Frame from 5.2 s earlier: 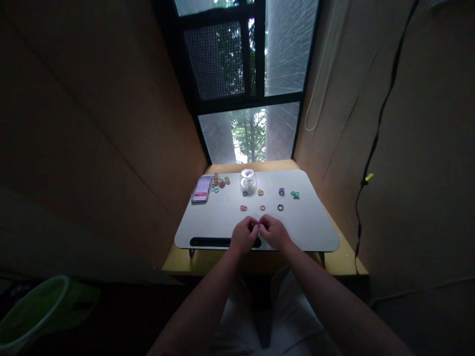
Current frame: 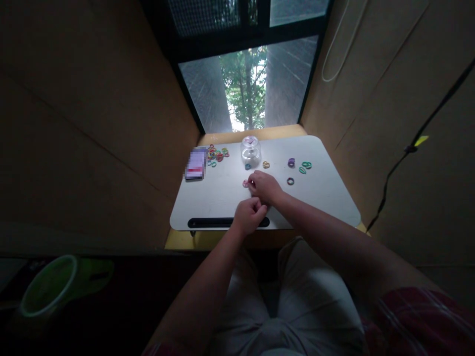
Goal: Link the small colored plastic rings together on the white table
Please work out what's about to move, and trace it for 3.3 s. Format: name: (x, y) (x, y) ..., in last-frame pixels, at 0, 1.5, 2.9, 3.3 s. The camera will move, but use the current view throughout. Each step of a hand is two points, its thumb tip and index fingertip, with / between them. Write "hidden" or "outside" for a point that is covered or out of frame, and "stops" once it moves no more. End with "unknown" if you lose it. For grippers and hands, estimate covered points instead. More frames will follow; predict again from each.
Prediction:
left hand: (265, 207)/(257, 214) (269, 182)/(269, 183) (228, 178)/(226, 175) (223, 200)/(227, 197)
right hand: (250, 182)/(250, 183) (282, 208)/(282, 210) (283, 205)/(284, 210) (280, 205)/(279, 206)

